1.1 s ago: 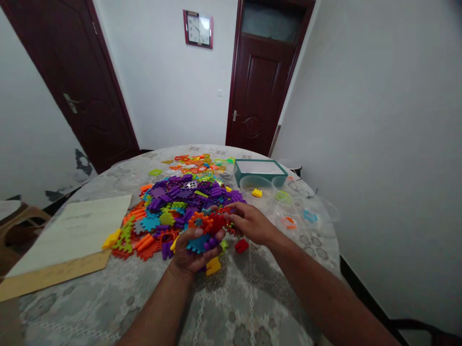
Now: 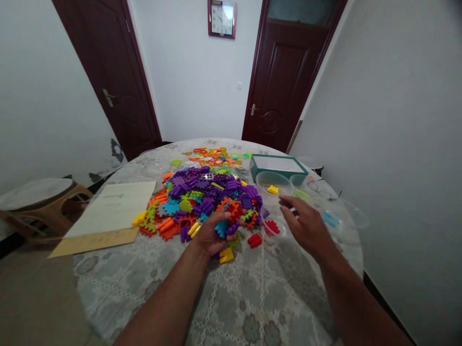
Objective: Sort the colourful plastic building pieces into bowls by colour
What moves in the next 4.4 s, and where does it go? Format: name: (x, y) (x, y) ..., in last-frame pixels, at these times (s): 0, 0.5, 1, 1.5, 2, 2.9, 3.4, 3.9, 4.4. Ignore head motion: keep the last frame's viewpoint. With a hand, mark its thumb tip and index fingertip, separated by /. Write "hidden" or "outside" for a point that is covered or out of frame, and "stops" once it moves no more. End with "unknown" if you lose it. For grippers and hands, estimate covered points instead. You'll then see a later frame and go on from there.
orange ring gear piece: (230, 210) (237, 210) (314, 202) (306, 222) stops
red square gear piece: (235, 214) (239, 220) (234, 212) (241, 220) (273, 206) (273, 226) stops
grey-blue perforated gear piece: hidden hidden hidden hidden (233, 220) (236, 223) (237, 225) (236, 228) (253, 215)
purple ridged block: (232, 229) (234, 234) (231, 228) (235, 236) (233, 234) (236, 236) (235, 239) (236, 240) (235, 230)
left hand: (232, 216)/(239, 211) (235, 214)/(238, 213) (229, 206)/(239, 208) (235, 212)/(244, 215) (233, 210)/(242, 213) (235, 211)/(247, 213) (237, 213)/(248, 213) (239, 215)/(244, 223) (229, 204)/(241, 210)
right hand: (286, 208)/(280, 199) (242, 211)/(238, 206) (319, 204)/(319, 198) (263, 217)/(258, 207) (280, 206)/(276, 202) (264, 218)/(262, 211) (263, 221)/(258, 214) (244, 225)/(238, 218) (257, 208)/(255, 206)

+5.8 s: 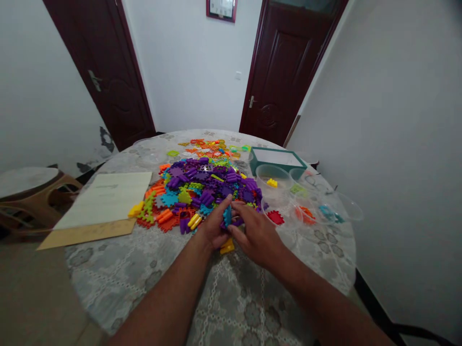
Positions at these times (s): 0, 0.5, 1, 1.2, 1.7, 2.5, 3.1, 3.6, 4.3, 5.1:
blue square gear piece: (227, 216) (229, 210) (345, 194) (328, 212) stops
purple ridged block: (236, 221) (234, 220) (233, 219) (233, 219) (230, 221) (310, 202) (282, 157) hidden hidden hidden
purple open gear piece: hidden hidden (223, 217) (223, 218) (223, 219) (226, 217) (229, 212) (233, 209) (229, 205) hidden
left hand: (232, 197)/(240, 205) (232, 195)/(244, 205) (223, 194)/(238, 201) (223, 195)/(237, 201) (225, 194)/(239, 201) (229, 196)/(234, 200) (231, 204)/(228, 196) (231, 198)/(231, 190) (224, 195)/(225, 187) (200, 191)/(201, 186)
right hand: (232, 227)/(229, 208) (231, 223)/(232, 205) (338, 197)/(346, 188) (338, 199)/(343, 190) (237, 225)/(227, 217) (317, 201)/(312, 199) (287, 157)/(286, 154) (242, 206)/(237, 204) (238, 203)/(232, 201) (245, 219)/(233, 209)

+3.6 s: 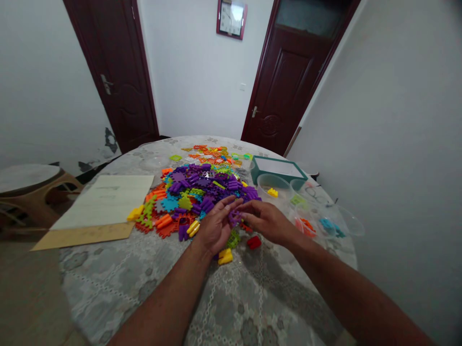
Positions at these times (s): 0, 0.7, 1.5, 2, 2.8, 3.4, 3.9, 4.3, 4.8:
yellow ridged block: (225, 257) (225, 257) (225, 257) (225, 257) (212, 247) (212, 246) hidden hidden hidden
left hand: (233, 206)/(234, 198) (226, 203)/(228, 195) (203, 198)/(205, 192) (207, 240)/(190, 212) (215, 248)/(210, 227) (216, 248)/(208, 219) (215, 244)/(212, 215) (222, 245)/(221, 216) (216, 237)/(217, 216)
right hand: (244, 215)/(240, 213) (240, 212)/(235, 209) (247, 229)/(235, 218) (228, 262)/(227, 241) (229, 240)/(217, 227) (215, 212)/(216, 207) (219, 229)/(216, 223) (226, 227)/(218, 228) (229, 221)/(219, 222)

